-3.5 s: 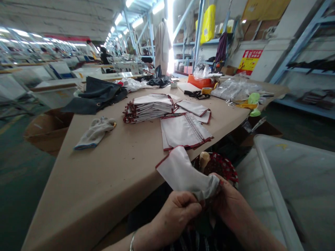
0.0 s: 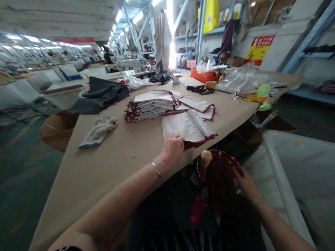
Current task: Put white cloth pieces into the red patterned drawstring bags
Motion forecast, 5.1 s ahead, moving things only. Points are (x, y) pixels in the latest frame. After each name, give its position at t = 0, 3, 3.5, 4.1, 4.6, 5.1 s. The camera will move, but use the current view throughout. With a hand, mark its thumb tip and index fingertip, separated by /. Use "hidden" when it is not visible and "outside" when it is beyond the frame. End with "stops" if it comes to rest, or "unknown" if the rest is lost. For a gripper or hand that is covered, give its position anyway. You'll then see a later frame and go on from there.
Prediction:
red patterned pouch with white lining: (222, 183) hidden hidden hidden (220, 198) hidden
red patterned pouch with white lining: (177, 128) (212, 156) (205, 152) (196, 166) (210, 174) (221, 181)
left hand: (183, 142)/(184, 145) (205, 157)/(202, 155) (203, 159)/(202, 154) (189, 173)/(189, 169) (170, 137)/(170, 136) (167, 147)/(170, 149)
right hand: (234, 169)/(234, 168) (212, 163)/(204, 166) unknown

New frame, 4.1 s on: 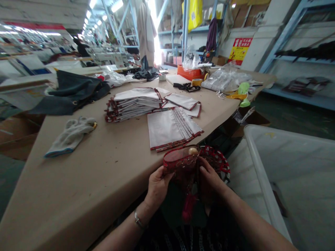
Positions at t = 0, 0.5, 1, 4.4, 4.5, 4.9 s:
red patterned pouch with white lining: (183, 165) (198, 171) (208, 175) (211, 191) stops
red patterned pouch with white lining: (162, 129) (162, 129) (161, 130) (189, 159) (190, 161) (189, 147)
left hand: (176, 172)/(176, 168) (154, 138)/(154, 136) (153, 148)/(156, 149) (171, 148)/(172, 149) (170, 152)/(172, 153) (178, 136)/(183, 138)

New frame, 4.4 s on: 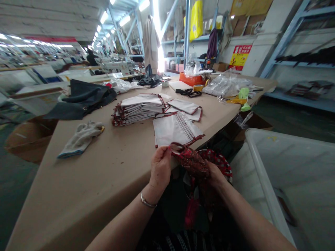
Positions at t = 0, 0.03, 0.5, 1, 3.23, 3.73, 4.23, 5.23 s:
red patterned pouch with white lining: (191, 161) (192, 163) (190, 150) (221, 175) (209, 189) hidden hidden hidden
red patterned pouch with white lining: (167, 131) (167, 131) (167, 131) (167, 133) (196, 158) (195, 168) (186, 163) (212, 183)
left hand: (173, 150)/(174, 151) (173, 154)/(174, 155) (180, 138)/(184, 140) (164, 153)/(165, 152) (189, 152)/(187, 156) (183, 166)/(187, 166) (176, 163)/(180, 165) (166, 154)/(167, 155)

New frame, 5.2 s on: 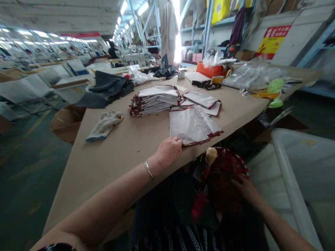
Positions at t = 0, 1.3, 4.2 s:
red patterned pouch with white lining: (226, 183) (224, 173) hidden
red patterned pouch with white lining: (183, 126) (190, 163) (231, 180)
left hand: (180, 148)/(181, 148) (188, 171)/(184, 172) (183, 143)/(186, 142)
right hand: (231, 177)/(234, 176) (204, 177)/(202, 179) (236, 170)/(236, 171)

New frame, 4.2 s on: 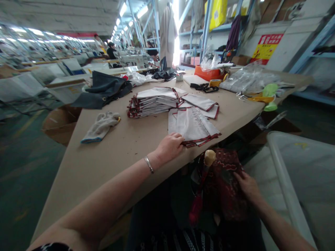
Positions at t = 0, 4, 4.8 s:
red patterned pouch with white lining: (187, 127) hidden (231, 189)
left hand: (181, 145)/(185, 144) (211, 142)/(209, 135) (207, 146)/(203, 142)

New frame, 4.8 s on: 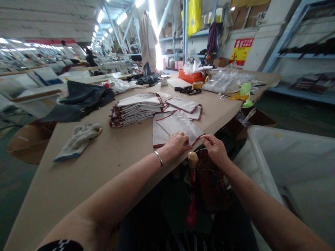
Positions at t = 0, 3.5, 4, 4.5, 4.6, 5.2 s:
red patterned pouch with white lining: (181, 129) (190, 165) (193, 150) (221, 174) (215, 183) (203, 192)
left hand: (191, 147)/(188, 144) (190, 171)/(187, 163) (185, 166)/(186, 161) (153, 148)/(155, 145) (156, 148)/(160, 146) (155, 137)/(157, 139)
right hand: (203, 139)/(200, 140) (194, 171)/(191, 175) (196, 160)/(187, 153) (221, 162)/(220, 160) (215, 175)/(217, 171) (166, 136)/(164, 134)

